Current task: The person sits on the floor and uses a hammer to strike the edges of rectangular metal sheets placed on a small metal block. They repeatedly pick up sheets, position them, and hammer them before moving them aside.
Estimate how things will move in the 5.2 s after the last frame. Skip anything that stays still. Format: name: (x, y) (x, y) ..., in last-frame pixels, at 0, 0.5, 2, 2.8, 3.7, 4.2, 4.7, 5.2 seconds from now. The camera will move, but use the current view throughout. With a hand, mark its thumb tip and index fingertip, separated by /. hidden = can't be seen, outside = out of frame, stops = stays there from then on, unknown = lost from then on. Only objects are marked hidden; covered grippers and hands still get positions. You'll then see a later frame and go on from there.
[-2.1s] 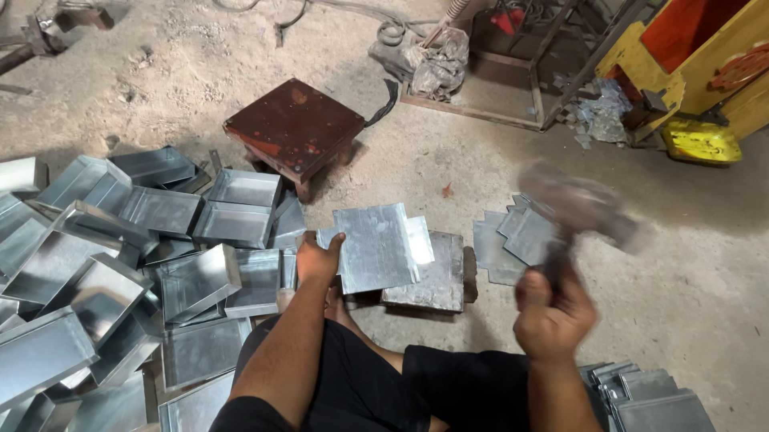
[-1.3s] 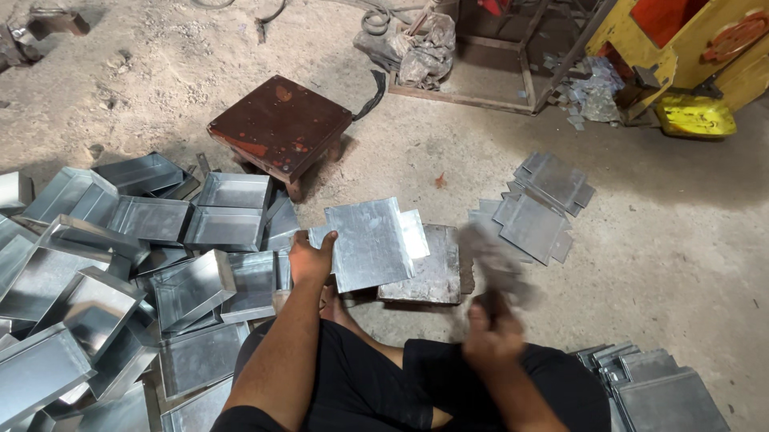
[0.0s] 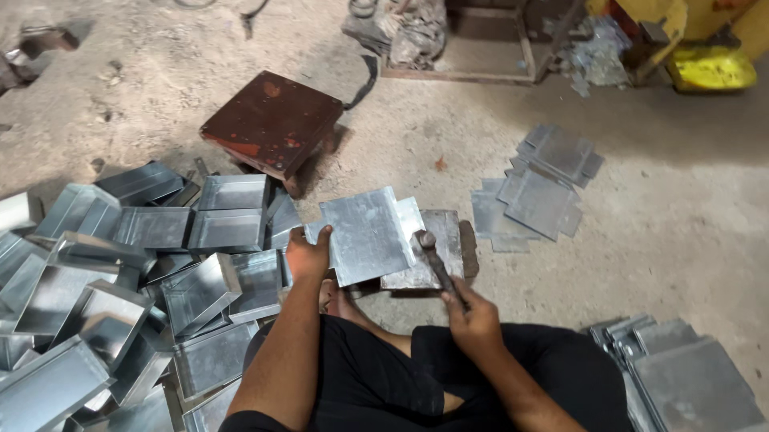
ball-peen hammer: (436, 264) (439, 269) (459, 272) (498, 246) (461, 252) (666, 235) (465, 202) (439, 225)
notched flat metal sheet: (365, 235) (365, 234) (344, 217) (404, 232) (401, 246) (397, 256) stops
left hand: (328, 227)/(304, 230) (325, 230)/(300, 229) (308, 227)/(305, 225) (347, 252)/(365, 237) (378, 244)/(342, 216) (388, 256)/(342, 221) (385, 252)/(338, 219) (383, 252)/(339, 223)
right hand: (445, 298)/(448, 279) (448, 300)/(447, 291) (461, 335)/(457, 321) (490, 256)/(488, 265) (456, 280)/(461, 265) (582, 267)/(602, 245) (471, 241)/(479, 222) (460, 253)/(470, 222)

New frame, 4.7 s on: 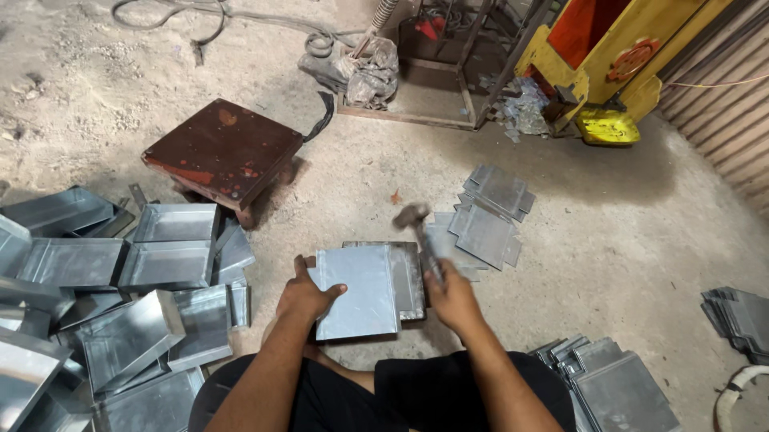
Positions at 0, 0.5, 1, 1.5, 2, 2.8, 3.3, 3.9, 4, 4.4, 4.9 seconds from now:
ball-peen hammer: (423, 238) (399, 260) (452, 266) (548, 300) (552, 257) (436, 274) (521, 294) (509, 226) (469, 261) (513, 220) (444, 220)
left hand: (345, 288)/(295, 254) (343, 288)/(296, 259) (343, 288)/(296, 259) (341, 288)/(290, 260) (338, 282)/(288, 260) (329, 274)/(279, 263) (330, 270)/(280, 262) (316, 268)/(280, 274) (318, 267)/(283, 280) stops
right hand: (429, 275)/(436, 257) (419, 287)/(428, 257) (434, 288)/(443, 268) (466, 280)/(471, 279) (486, 280)/(492, 275) (434, 301)/(442, 285) (458, 291)/(458, 290) (480, 273)/(481, 252) (444, 282)/(449, 261) (483, 268)/(487, 244) (446, 266)/(454, 244)

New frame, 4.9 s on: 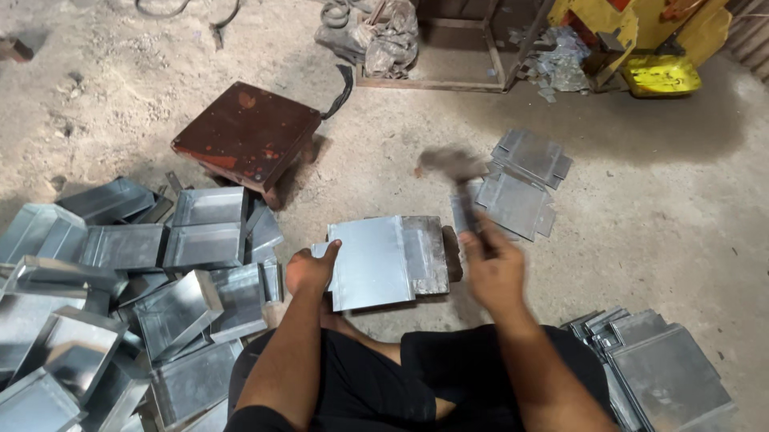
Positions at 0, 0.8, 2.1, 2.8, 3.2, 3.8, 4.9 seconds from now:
ball-peen hammer: (464, 194) (635, 216) (591, 255) (495, 259) (513, 192) (515, 196) (454, 214)
left hand: (340, 245)/(312, 261) (339, 243)/(312, 261) (330, 244)/(306, 257) (328, 243)/(309, 256) (319, 242)/(306, 256) (326, 242)/(302, 254) (325, 241)/(300, 257)
right hand: (467, 243)/(475, 220) (557, 264)/(561, 241) (514, 279)/(525, 261) (478, 281)/(488, 256) (498, 259)/(506, 234) (493, 259)/(500, 239) (465, 268)/(475, 244)

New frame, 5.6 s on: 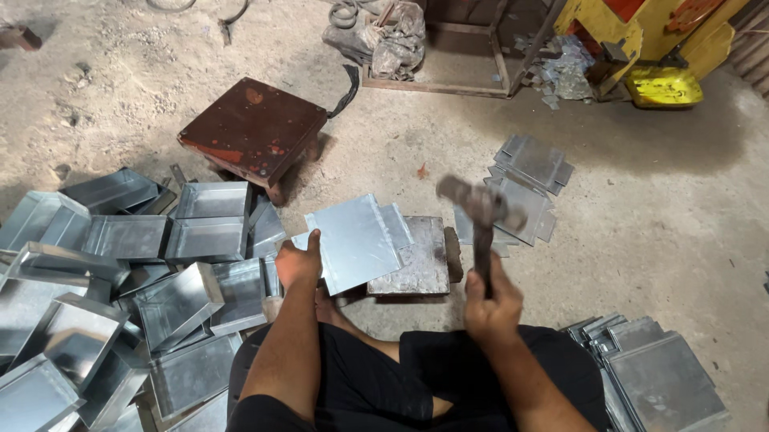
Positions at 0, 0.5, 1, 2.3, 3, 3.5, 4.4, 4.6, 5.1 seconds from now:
ball-peen hammer: (482, 230) (461, 240) (413, 271) hidden (435, 270) stops
notched flat metal sheet: (354, 242) (345, 241) (341, 239) (407, 255) (542, 170) (530, 157) stops
notched flat metal sheet: (664, 383) (664, 383) (664, 383) (664, 383) (664, 383) (697, 372) (661, 301) (653, 285) (466, 231)
left hand: (317, 233)/(293, 249) (312, 231)/(289, 248) (308, 231)/(286, 248) (345, 235)/(356, 245) (346, 236)/(355, 248) (369, 243)/(366, 247) (370, 248)/(360, 251) (368, 248)/(361, 251) (356, 237)/(383, 238)
right hand: (468, 276)/(477, 250) (452, 276)/(461, 254) (432, 302)/(435, 279) (424, 286)/(425, 269) (530, 235)/(531, 228) (589, 316)/(632, 302) (614, 302)/(629, 285) (648, 287)/(657, 267) (481, 265)/(477, 249)

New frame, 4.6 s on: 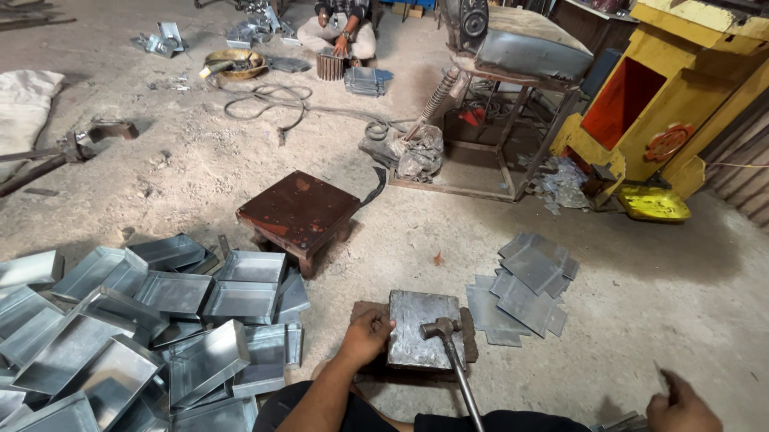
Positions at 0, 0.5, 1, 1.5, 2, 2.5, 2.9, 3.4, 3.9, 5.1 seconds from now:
ball-peen hammer: (452, 350) (452, 350) (440, 341) (453, 335) (485, 335) (483, 350) (518, 320) (472, 331) (497, 321) (464, 330)
notched flat metal sheet: (662, 380) (483, 304) (377, 301) (372, 271) (417, 322) (406, 329) (421, 324) (419, 313) (419, 314) (412, 314)
left hand: (394, 323)/(386, 326) (388, 309)/(409, 314) (340, 295)/(351, 296) (318, 287)/(330, 287) (362, 309)/(339, 308) (358, 316)/(320, 307) (377, 318)/(342, 320) (382, 312)/(349, 313) (377, 310)/(343, 313) (367, 305)/(335, 310)
right hand: (663, 388)/(668, 368) (499, 346)/(494, 328) (430, 361)/(436, 341) (449, 357)/(462, 339) (499, 349)/(474, 346) (473, 357)/(476, 359) (536, 345)/(514, 347) (489, 344)/(487, 351) (492, 344)/(487, 350) (471, 350)/(469, 360)

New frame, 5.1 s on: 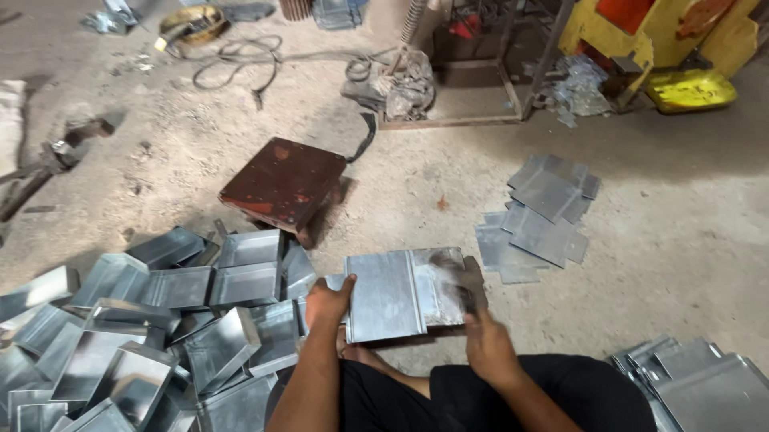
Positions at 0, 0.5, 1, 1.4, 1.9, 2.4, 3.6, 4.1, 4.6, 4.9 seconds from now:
ball-peen hammer: (461, 288) (542, 283) (532, 245) (456, 277) (449, 288) (468, 300) (469, 311) stops
right hand: (465, 313)/(467, 321) (531, 313)/(503, 316) (521, 289)/(507, 296) (465, 304)/(467, 309) (462, 309)/(470, 316) (471, 328)/(478, 326) (475, 334)/(475, 347) (462, 339)/(467, 353) (453, 322)/(458, 342) (460, 319)/(463, 337)

